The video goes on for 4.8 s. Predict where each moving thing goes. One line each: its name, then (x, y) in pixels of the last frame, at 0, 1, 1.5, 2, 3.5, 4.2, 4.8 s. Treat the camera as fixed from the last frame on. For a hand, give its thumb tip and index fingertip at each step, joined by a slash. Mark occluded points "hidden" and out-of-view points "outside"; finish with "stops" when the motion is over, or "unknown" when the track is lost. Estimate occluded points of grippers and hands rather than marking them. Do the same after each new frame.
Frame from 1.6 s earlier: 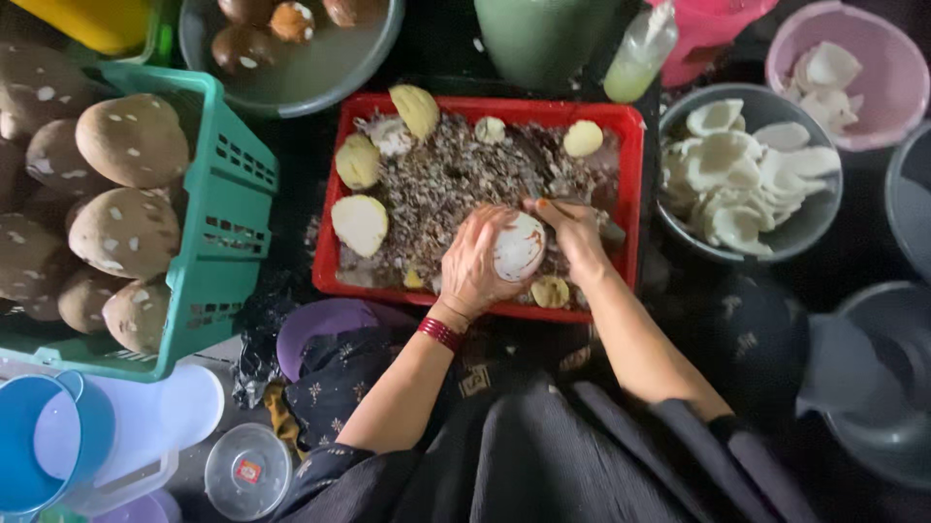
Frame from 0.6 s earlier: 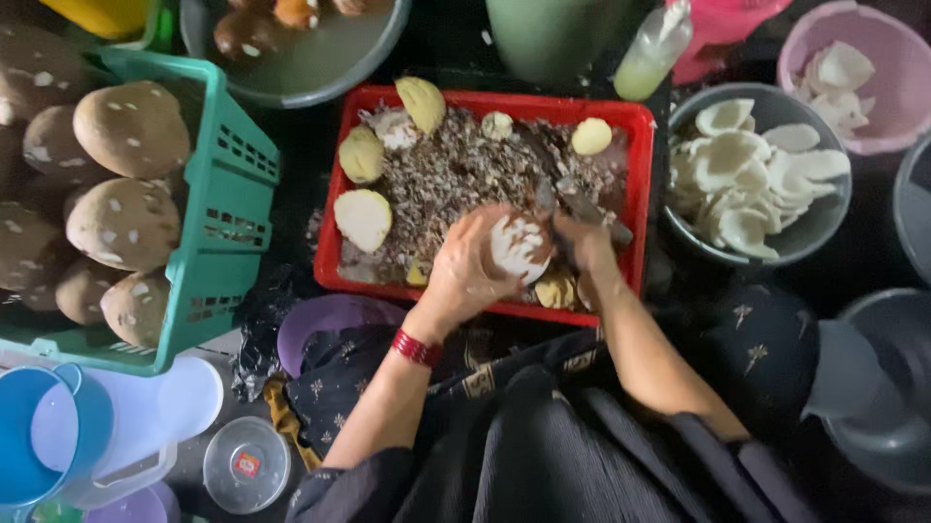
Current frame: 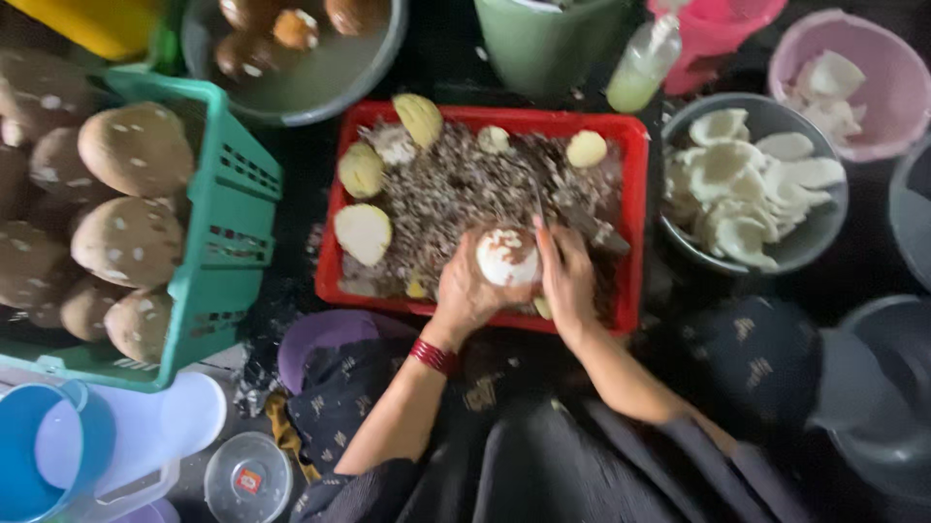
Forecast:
small metal peeler: (537, 206) (522, 205) (515, 204) hidden hidden hidden hidden
left hand: (537, 291)/(495, 226) (539, 287)/(505, 223) (531, 300)/(510, 229) (542, 278)/(514, 221) (531, 277)/(509, 214) (537, 287)/(513, 223) (541, 285)/(504, 211)
right hand: (544, 237)/(536, 229) (511, 255)/(512, 236) (526, 236)/(519, 239) (522, 219)/(516, 220) (519, 229)/(518, 219) (528, 215)/(520, 220) (516, 224)/(520, 208)

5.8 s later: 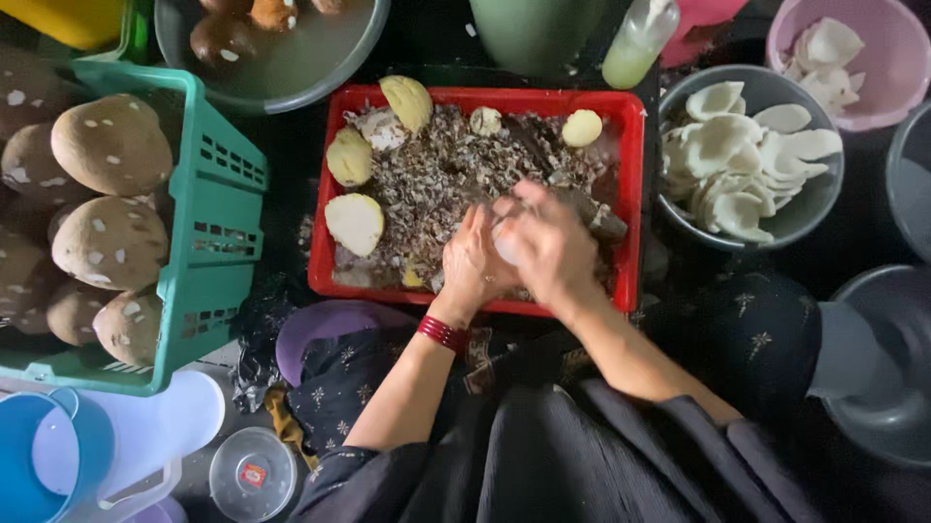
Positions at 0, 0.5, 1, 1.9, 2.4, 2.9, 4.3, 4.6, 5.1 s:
small metal peeler: hidden (486, 237) hidden hidden hidden (521, 189) (476, 219) (502, 212) (542, 202)
left hand: (534, 258)/(511, 198) (537, 249)/(501, 189) (534, 263)/(502, 201) (534, 262)/(502, 207) (534, 271)/(506, 210) (523, 268)/(497, 196) (541, 252)/(486, 188) (530, 282)/(491, 210) (530, 284)/(513, 215)
right hand: (518, 236)/(518, 222) (520, 236)/(519, 220) (521, 196)/(516, 193) (523, 207)/(514, 206) (512, 203)/(504, 205) (534, 198)/(519, 205) (521, 221)/(521, 216) (530, 191)/(521, 195) (545, 193)/(544, 199)

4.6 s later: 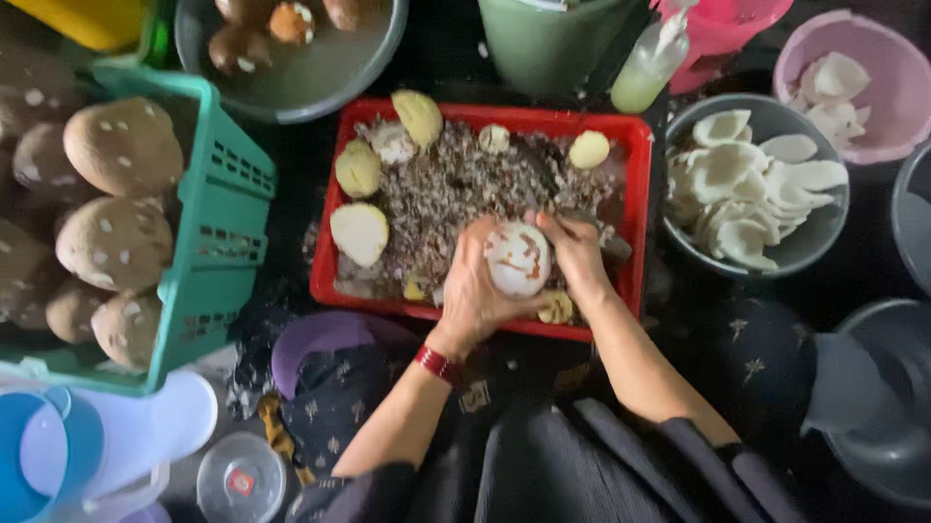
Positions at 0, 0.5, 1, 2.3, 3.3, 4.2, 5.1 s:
peeled white coconut: (515, 259) (516, 267) (469, 234) (108, 348) outside (138, 346) (444, 178)
small metal peeler: (507, 228) (546, 220) (580, 213) hidden hidden hidden hidden
large knife with gray handle: (591, 227) (591, 227) hidden (192, 338) (279, 301) (232, 333) (485, 218)
left hand: (531, 299)/(495, 225) (531, 302)/(517, 232) (438, 226)/(454, 200) outside/(79, 306) outside (65, 404)/(99, 326) (428, 180)/(427, 158)
right hand: (535, 209)/(525, 212) (550, 211)/(548, 217) (567, 234)/(588, 210) (266, 336)/(236, 306) (334, 337)/(323, 307) (271, 381)/(265, 365) (502, 273)/(515, 262)

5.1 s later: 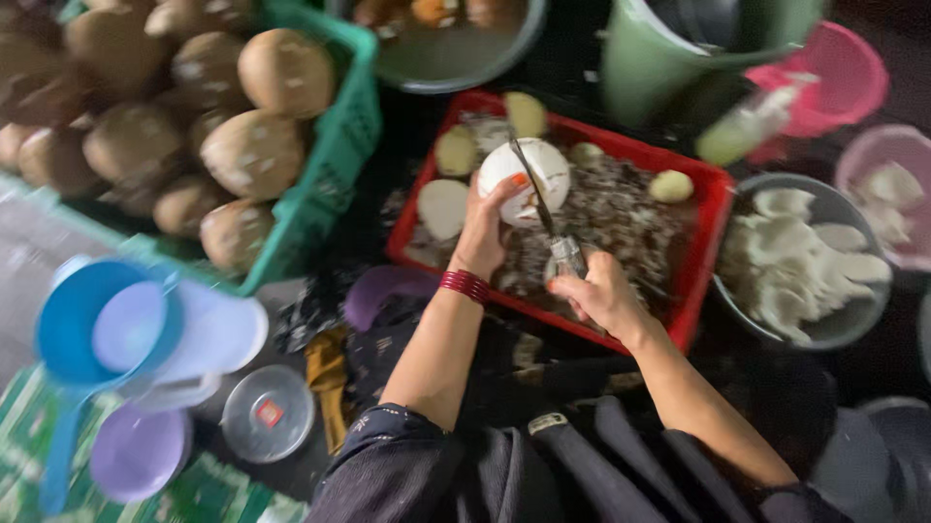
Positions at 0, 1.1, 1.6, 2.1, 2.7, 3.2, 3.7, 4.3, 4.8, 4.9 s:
peeled white coconut: (524, 182) (558, 213) (473, 46) (453, 81) (509, 77) (595, 209) (832, 252) (847, 261) hidden hidden
large knife with gray handle: (550, 228) hidden hidden hidden hidden hidden (644, 212) stops
left hand: (512, 179)/(511, 160) (552, 250)/(542, 183) (485, 57)/(434, 3) (418, 72)/(405, 42) (468, 54)/(465, 46) (572, 231)/(592, 175) (612, 235)/(636, 193) (675, 257)/(678, 207) (468, 135)/(456, 110) (458, 135)/(448, 119)
right hand: (557, 281)/(568, 275) (599, 242)/(575, 185) (498, 50)/(508, 13) (485, 66)/(489, 63) (540, 64)/(552, 58) (598, 223)/(612, 183) (840, 253)/(816, 244) (866, 252)/(853, 235) (617, 172)/(613, 162) (551, 112)/(554, 110)

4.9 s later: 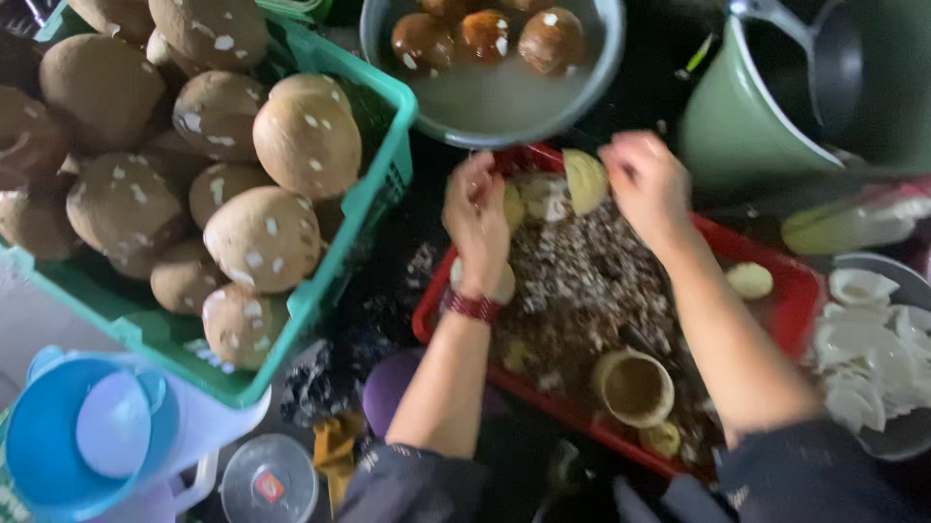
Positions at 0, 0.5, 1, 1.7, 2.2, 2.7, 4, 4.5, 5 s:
small metal peeler: hidden hidden hidden hidden hidden (684, 313) (650, 300) (577, 323) (602, 323)
wet brown coconut: (551, 41) (559, 46) (563, 117) (658, 395) (652, 389) (644, 383) (648, 379) (641, 378) (640, 383)
left hand: (499, 178)/(490, 160) (480, 195)/(479, 187) (529, 208)/(501, 165) (597, 385)/(674, 342) (631, 397)/(621, 317) (622, 392)/(598, 304) (631, 392)/(619, 311) (627, 381)/(635, 315) (637, 391)/(622, 305)
right hand: (608, 159)/(612, 157) (536, 59)/outside (630, 107)/(583, 67) (689, 353)/(693, 326) (613, 358)/(636, 305) (662, 315)/(653, 292) (645, 334)/(632, 321) (621, 353)/(625, 343) (641, 345)/(635, 327)

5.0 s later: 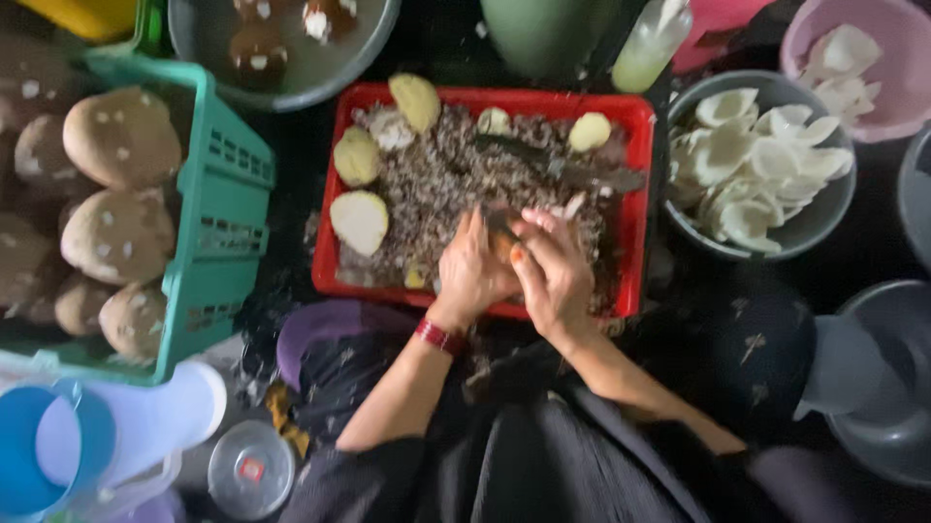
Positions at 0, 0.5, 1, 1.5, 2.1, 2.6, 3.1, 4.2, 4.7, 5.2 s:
small metal peeler: (502, 227) (514, 208) (529, 185) (535, 178) (481, 238) (526, 196) hidden (524, 186) (533, 180) (542, 175)
wet brown coconut: (503, 247) (515, 251) (522, 243) (525, 243) (510, 239) (524, 242) (516, 240) (520, 245) (513, 241) (519, 237)
left hand: (543, 269)/(501, 199) (541, 280)/(506, 207) (537, 280)/(517, 208) (540, 278)/(511, 195) (535, 258)/(515, 197) (540, 279)/(524, 198) (541, 270)/(517, 200) (539, 286)/(514, 201) (536, 272)/(504, 218) (544, 279)/(500, 190)
right hand: (539, 231)/(534, 220) (542, 223)/(534, 211) (528, 205)/(515, 205) (549, 196)/(531, 199) (531, 231)/(539, 201) (539, 220)/(530, 212) (541, 208)/(553, 177) (543, 193)/(526, 189) (535, 205)/(531, 193) (551, 207)/(533, 206)

